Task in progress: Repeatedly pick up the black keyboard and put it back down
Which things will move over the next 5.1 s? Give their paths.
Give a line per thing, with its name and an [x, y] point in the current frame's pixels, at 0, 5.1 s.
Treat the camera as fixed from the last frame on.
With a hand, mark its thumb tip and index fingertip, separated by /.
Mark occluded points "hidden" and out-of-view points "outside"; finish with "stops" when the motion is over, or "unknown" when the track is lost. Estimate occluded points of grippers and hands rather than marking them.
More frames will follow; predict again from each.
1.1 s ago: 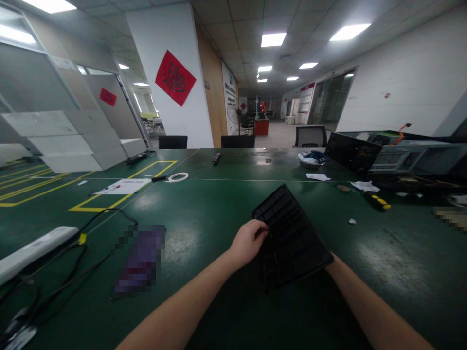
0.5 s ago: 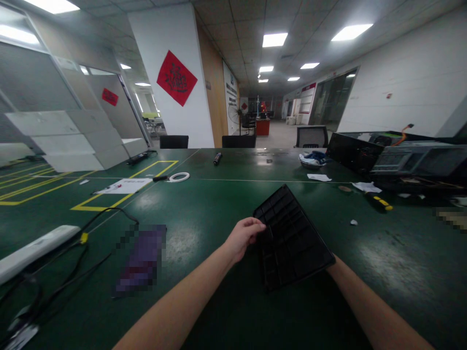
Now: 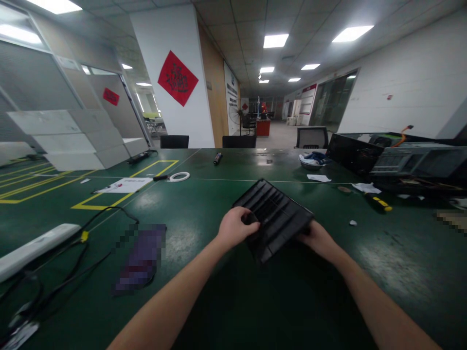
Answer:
black keyboard-like gridded tray: [271, 219] [295, 234]
left hand: [257, 223]/[251, 216] [272, 229]/[277, 227]

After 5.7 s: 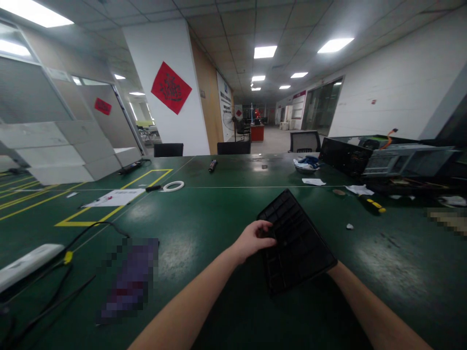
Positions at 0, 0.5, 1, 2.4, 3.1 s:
black keyboard-like gridded tray: [295, 242] [251, 208] [193, 206] [197, 209] [191, 211]
left hand: [272, 241]/[272, 228] [243, 214]/[238, 213] [196, 207]/[190, 208] [185, 192]/[186, 193] [200, 210]/[193, 210]

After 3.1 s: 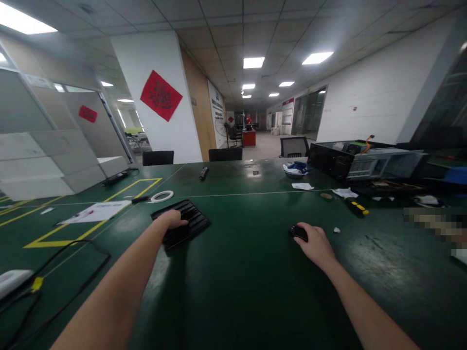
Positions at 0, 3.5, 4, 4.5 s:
black keyboard-like gridded tray: [181, 223] [274, 261] [275, 260] [269, 246]
left hand: [190, 221]/[182, 222] [252, 255]/[253, 246] [243, 245]/[243, 245] [254, 251]/[247, 240]

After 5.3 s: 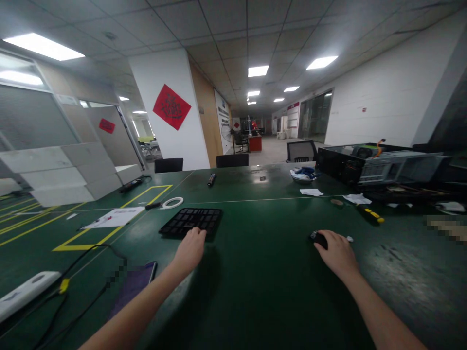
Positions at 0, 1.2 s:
left hand: [196, 242]/[205, 235] [197, 227]/[192, 227]

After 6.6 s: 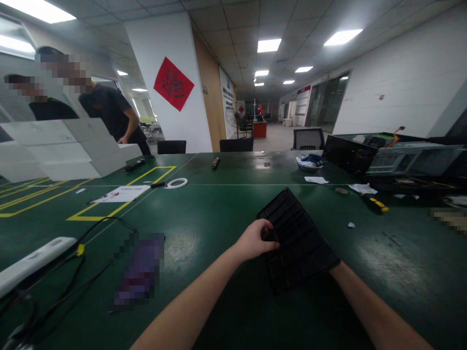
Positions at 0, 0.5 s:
black keyboard-like gridded tray: [296, 242] [268, 217]
left hand: [277, 247]/[274, 229] [254, 218]/[248, 211]

